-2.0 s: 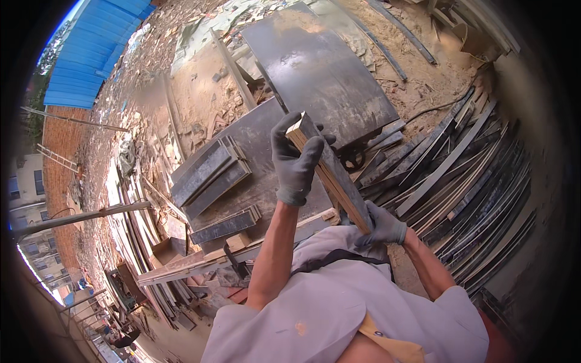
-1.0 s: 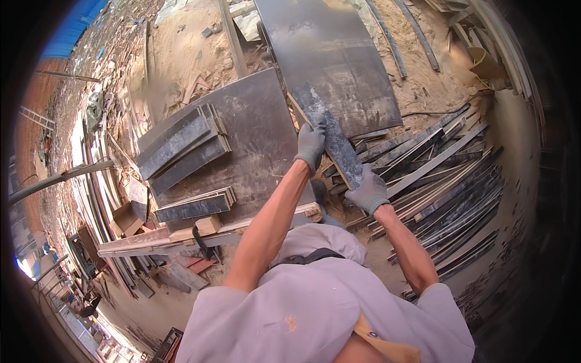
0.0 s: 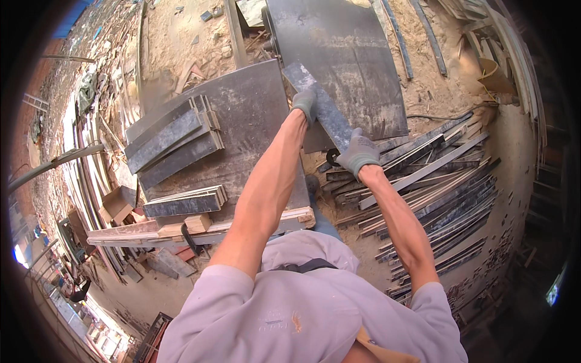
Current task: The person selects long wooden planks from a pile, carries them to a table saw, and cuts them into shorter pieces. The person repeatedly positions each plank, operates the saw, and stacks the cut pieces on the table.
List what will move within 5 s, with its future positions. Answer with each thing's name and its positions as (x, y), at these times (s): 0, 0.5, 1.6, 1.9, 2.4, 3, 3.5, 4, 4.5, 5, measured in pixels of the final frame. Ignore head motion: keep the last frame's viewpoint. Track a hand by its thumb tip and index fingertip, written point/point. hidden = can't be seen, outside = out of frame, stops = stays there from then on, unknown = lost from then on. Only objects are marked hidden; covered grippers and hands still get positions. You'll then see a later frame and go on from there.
bundle of dark plywood strips: (322, 109) (330, 117) (326, 110) (327, 107) (286, 148) (186, 201) (176, 204) stops
bundle of dark plywood strips: (178, 161) (178, 161) (178, 161) (178, 161) (178, 161) (178, 161) (178, 164) (198, 186) (278, 159) (322, 169)
left hand: (310, 87)/(316, 95) (299, 82)/(320, 90) (312, 90)/(318, 95) (306, 84)/(313, 89) (279, 134)/(277, 144) (174, 192)/(166, 223) (172, 188)/(159, 219) (187, 162)/(192, 172) (293, 156)/(287, 144) (346, 182)/(338, 159)
right hand: (345, 155)/(359, 137) (340, 165)/(342, 147) (351, 166)/(367, 146) (350, 161)/(365, 142) (331, 192)/(337, 163) (214, 161)/(203, 136) (218, 147)/(209, 133) (248, 194)/(249, 176) (318, 234)/(323, 193) (337, 240)/(349, 201)

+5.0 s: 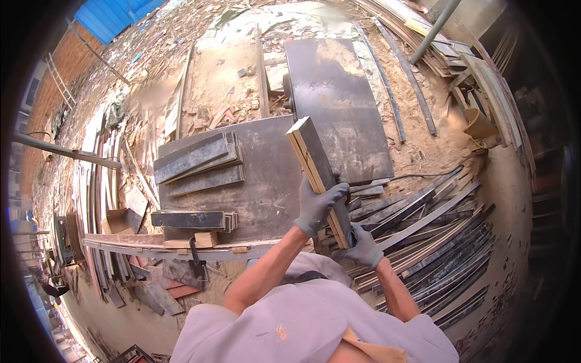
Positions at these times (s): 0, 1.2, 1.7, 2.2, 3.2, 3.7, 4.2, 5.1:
bundle of dark plywood strips: (322, 184) (326, 180) (329, 169) (324, 159) (335, 174) (329, 164) (326, 157) (236, 196)
left hand: (339, 187)/(334, 172) (328, 161)/(336, 168) (320, 153)/(323, 163) (315, 148)/(317, 153) (322, 148)/(329, 153) (323, 149)/(327, 153) (319, 142)/(323, 146) (224, 191)/(214, 201)
right hand: (334, 254)/(343, 223) (338, 242)/(351, 228) (345, 209)/(357, 197) (344, 198)/(356, 184) (349, 205)/(351, 194) (347, 206)/(361, 191) (344, 198)/(359, 185) (285, 215)/(286, 197)

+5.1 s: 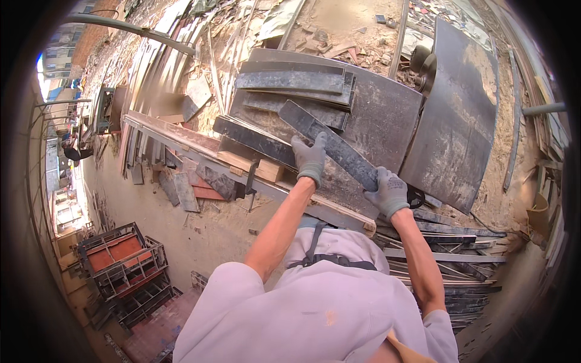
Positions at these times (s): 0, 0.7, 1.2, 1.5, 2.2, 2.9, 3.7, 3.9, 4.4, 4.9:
bundle of dark plywood strips: (330, 145) (278, 132) stops
bundle of mottled gray plywood strips: (295, 109) (292, 108) (327, 150) (380, 167) (430, 188) (432, 183) (428, 158) (431, 157) (444, 179) (426, 167)
left hand: (319, 133)/(301, 137) (289, 134)/(297, 128) (312, 132)/(319, 137) (395, 158)/(387, 145) (449, 203)/(451, 182) (432, 159)/(428, 163) (423, 136)/(421, 143) (428, 135)/(426, 142) (440, 140)/(447, 155) (426, 142)/(417, 149)
right hand: (367, 192)/(378, 174) (335, 136)/(339, 112) (370, 203)/(369, 194) (382, 250)/(392, 222) (391, 261)/(412, 240) (411, 234)/(428, 227) (421, 205)/(438, 200) (426, 206)/(441, 200) (428, 231)/(418, 215) (418, 219)/(437, 212)

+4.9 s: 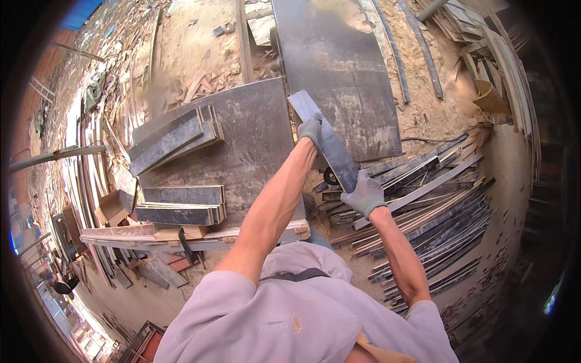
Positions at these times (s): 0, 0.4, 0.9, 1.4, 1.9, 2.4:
bundle of mottled gray plywood strips: (326, 142) (329, 132) (322, 124) (250, 172) (182, 195) (180, 196)
bundle of blue-gray plywood strips: (166, 145) (166, 145) (166, 145) (166, 145) (167, 147) (184, 157)
left hand: (318, 115)/(316, 126) (318, 106)/(318, 117) (314, 99)/(314, 109) (244, 157)/(221, 157) (195, 189)/(195, 181) (174, 159)/(184, 157)
right hand: (344, 195)/(363, 175) (346, 186)/(362, 168) (339, 178)/(357, 162) (306, 200)/(305, 175) (203, 167)/(189, 139) (223, 167)/(224, 145)

